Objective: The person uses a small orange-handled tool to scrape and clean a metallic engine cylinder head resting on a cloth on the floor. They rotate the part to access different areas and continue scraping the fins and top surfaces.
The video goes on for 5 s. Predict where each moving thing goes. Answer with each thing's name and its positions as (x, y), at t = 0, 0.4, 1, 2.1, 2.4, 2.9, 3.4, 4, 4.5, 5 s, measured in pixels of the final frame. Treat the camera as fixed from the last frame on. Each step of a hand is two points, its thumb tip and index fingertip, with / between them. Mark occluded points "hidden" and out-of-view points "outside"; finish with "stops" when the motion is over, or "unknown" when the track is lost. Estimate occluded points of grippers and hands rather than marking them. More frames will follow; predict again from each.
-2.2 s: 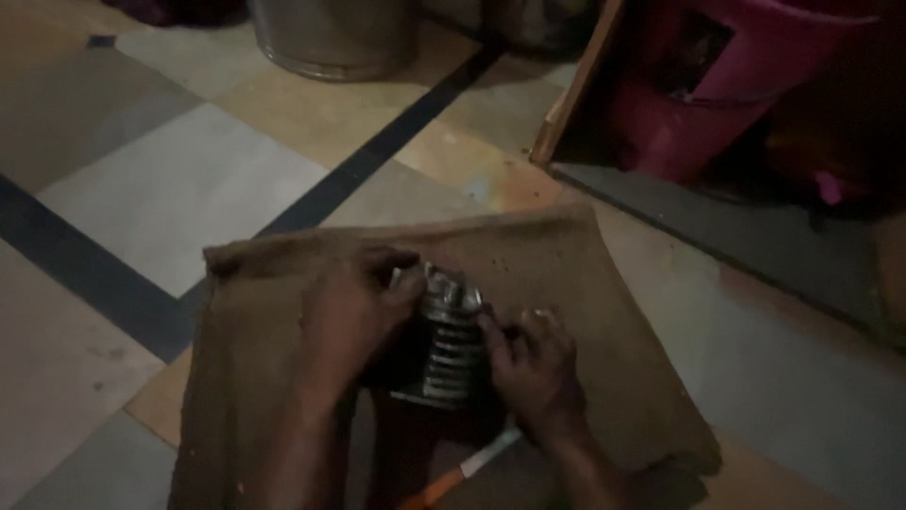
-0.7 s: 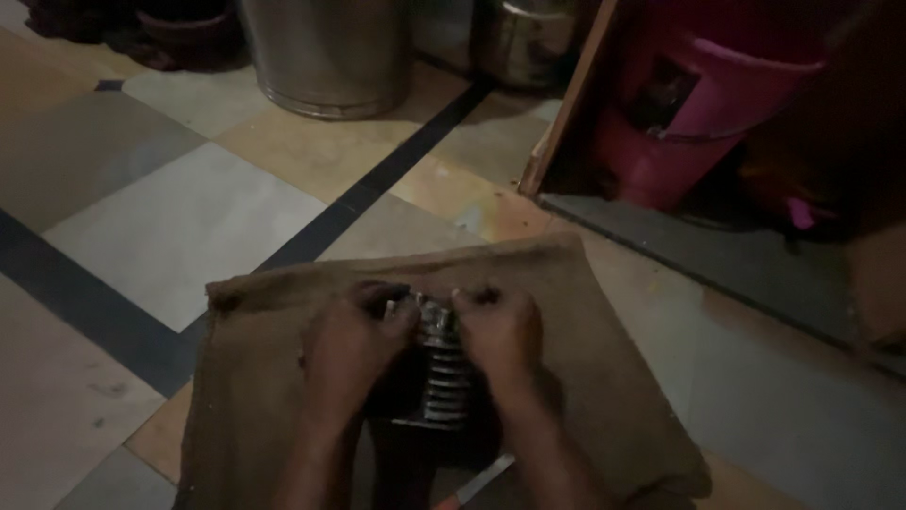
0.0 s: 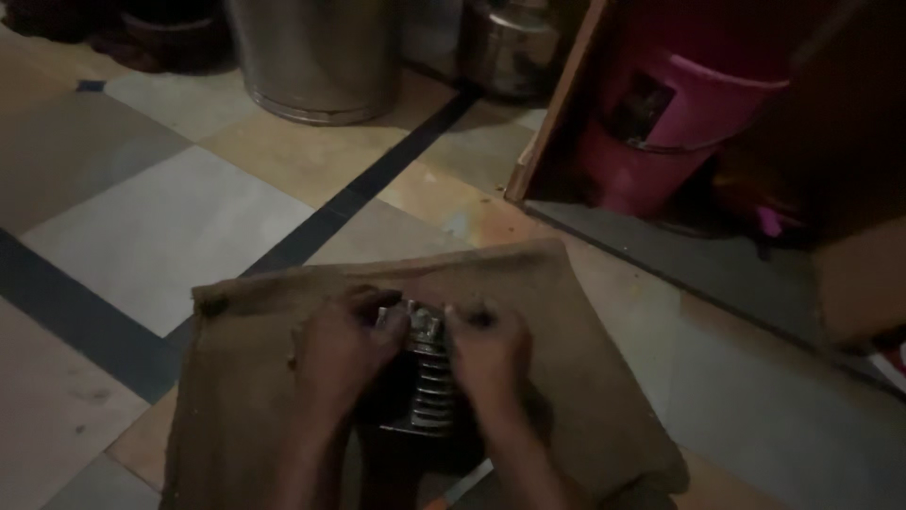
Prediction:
finned metal engine cylinder head: (416, 371) (424, 371) (421, 377) (422, 375) (432, 369) (420, 365) (423, 372) (419, 399) stops
small dark piece of sandpaper: (476, 317) (479, 303) (488, 340) hidden hidden hidden hidden hidden (497, 353) (473, 361)
left hand: (408, 312)/(394, 294) (411, 314)/(395, 293) (409, 311)/(393, 298) (416, 311)/(400, 295) (415, 309)/(396, 295) (412, 310)/(395, 296) (409, 312)/(396, 296) (410, 339)/(408, 311) stops
right hand: (457, 313)/(476, 321) (456, 312)/(477, 313) (459, 304)/(476, 308) (456, 388)/(467, 337) (415, 331)/(447, 301) (403, 381)/(459, 294) (398, 422)/(449, 303) (457, 402)/(437, 361) (499, 346)/(491, 331) (465, 349)/(462, 337)

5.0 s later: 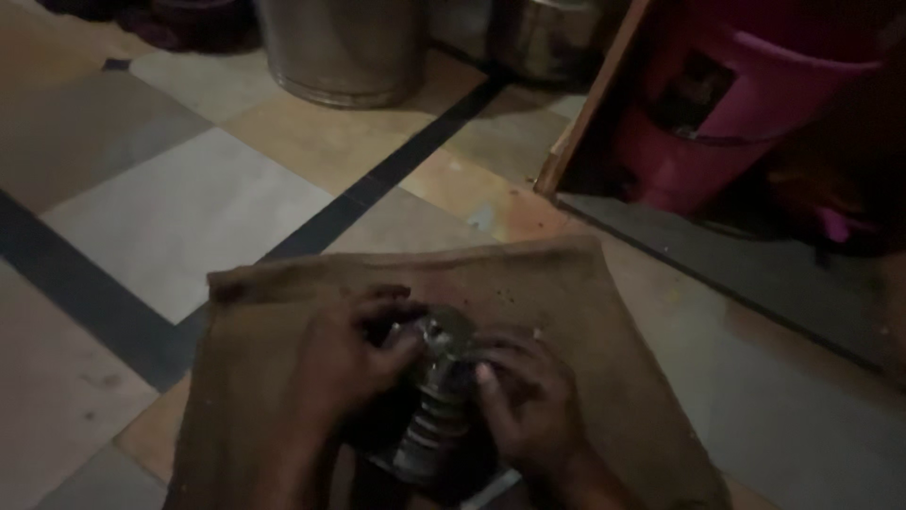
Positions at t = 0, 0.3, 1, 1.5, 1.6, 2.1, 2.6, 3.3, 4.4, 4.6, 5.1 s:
small dark piece of sandpaper: (488, 364) (489, 353) (501, 363) (509, 361) (504, 368) (491, 376) hidden hidden hidden hidden hidden
right hand: (480, 350)/(477, 336) (488, 360)/(485, 348) (490, 369)/(486, 347) (489, 366)/(485, 345) (489, 373)/(489, 355) (485, 391)/(477, 355) (494, 386)/(483, 346) (491, 384)/(472, 349) (500, 372)/(479, 339) (502, 360)/(484, 328) (498, 361)/(474, 347)

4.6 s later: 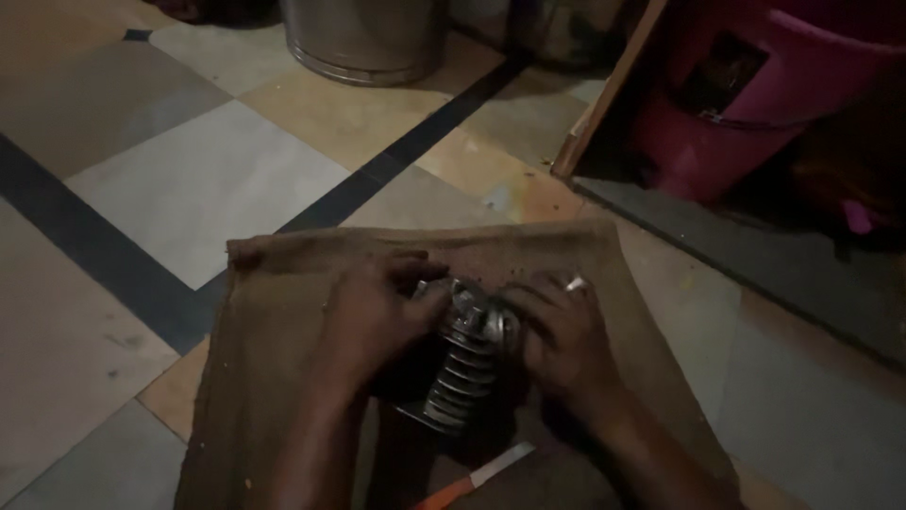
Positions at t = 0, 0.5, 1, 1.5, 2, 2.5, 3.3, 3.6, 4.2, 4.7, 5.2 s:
right hand: (527, 333)/(511, 300) (522, 334)/(499, 319) (532, 329)/(515, 297) (528, 331)/(509, 308) (519, 321)/(509, 306) (520, 320)/(510, 310) (521, 326)/(508, 318) (524, 324)/(515, 320) (518, 326)/(508, 313) (528, 326)/(515, 307) (525, 348)/(513, 314)

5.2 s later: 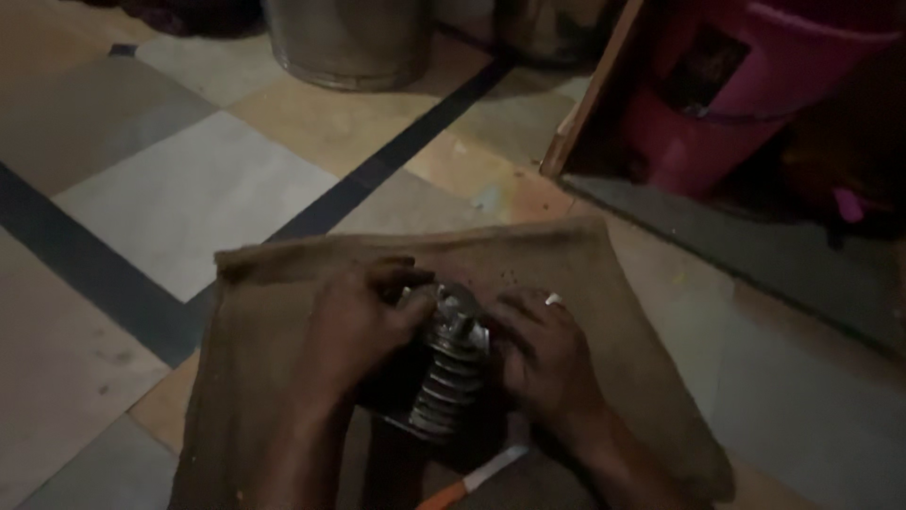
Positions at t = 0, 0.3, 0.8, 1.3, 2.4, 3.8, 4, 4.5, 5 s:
orange-handled knife: (466, 483) (466, 483) (466, 483) (466, 483) (555, 328) (501, 244) (501, 244) (511, 240) (511, 254)
small dark piece of sandpaper: (503, 336) (505, 330) (500, 350) (553, 400) hidden (521, 434) stops
right hand: (511, 347)/(498, 314) (514, 344)/(502, 319) (497, 343)/(485, 332) (573, 453)/(573, 425) (511, 371)/(503, 377) (487, 300)/(485, 295) (489, 302)/(486, 293) (495, 297)/(495, 291) (488, 307)/(494, 312)

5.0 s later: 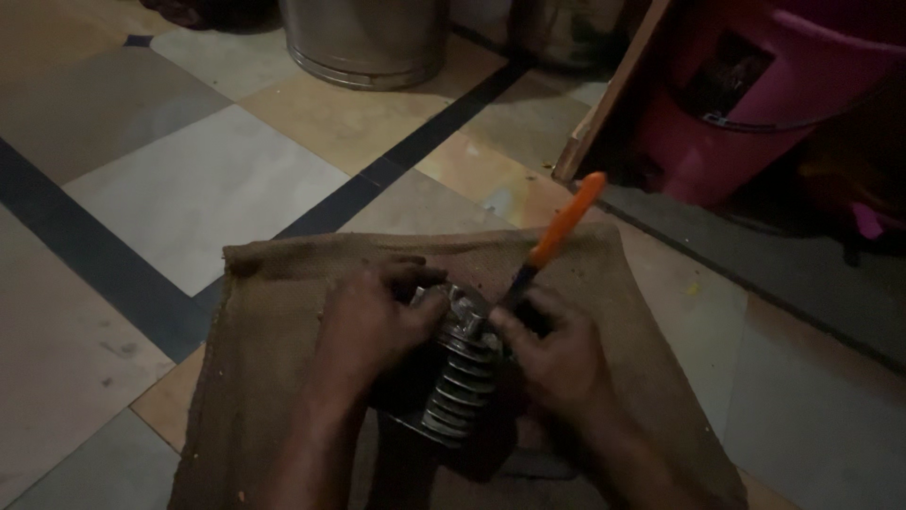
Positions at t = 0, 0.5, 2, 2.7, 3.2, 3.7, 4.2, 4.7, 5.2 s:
orange-handled knife: (532, 266) (546, 291) (535, 306) (530, 297) (530, 283) (530, 279) (532, 286) (534, 296) (537, 276)
right hand: (504, 319)/(510, 324) (499, 327)/(504, 333) (498, 339)/(483, 348) (505, 342)/(493, 343) (506, 327)/(499, 323) (500, 332)/(495, 330) (503, 332)/(499, 333) (498, 329)/(493, 335) (500, 339)/(498, 340)

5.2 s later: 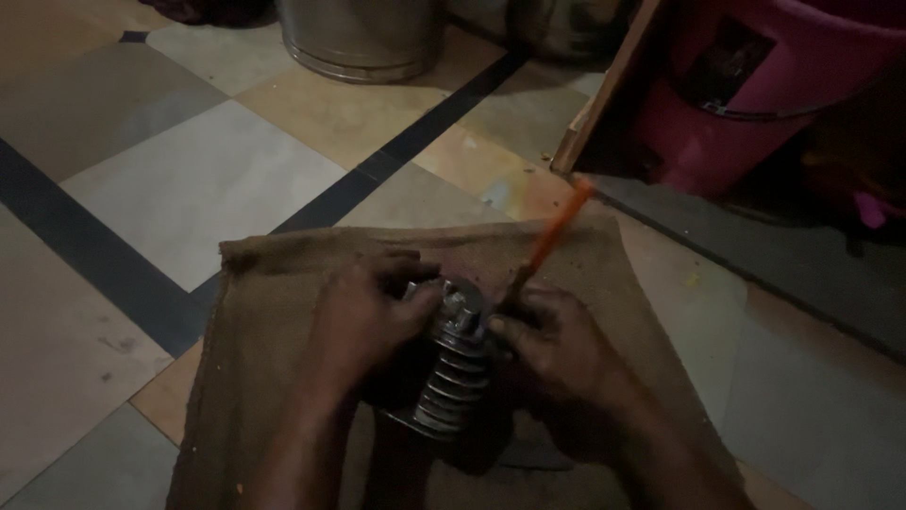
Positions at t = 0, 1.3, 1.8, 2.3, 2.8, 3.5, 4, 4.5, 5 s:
orange-handled knife: (531, 266) (569, 334) (567, 328) (551, 282) (529, 291) (543, 316) (565, 349) (569, 361) (562, 377)
right hand: (494, 331)/(492, 332) (492, 337)/(492, 345) (487, 333)/(497, 349) (503, 317)/(509, 311) (510, 347)/(496, 339) (519, 336)/(509, 326) (521, 350)/(504, 333) (529, 357)/(511, 341) (527, 360)/(508, 338)

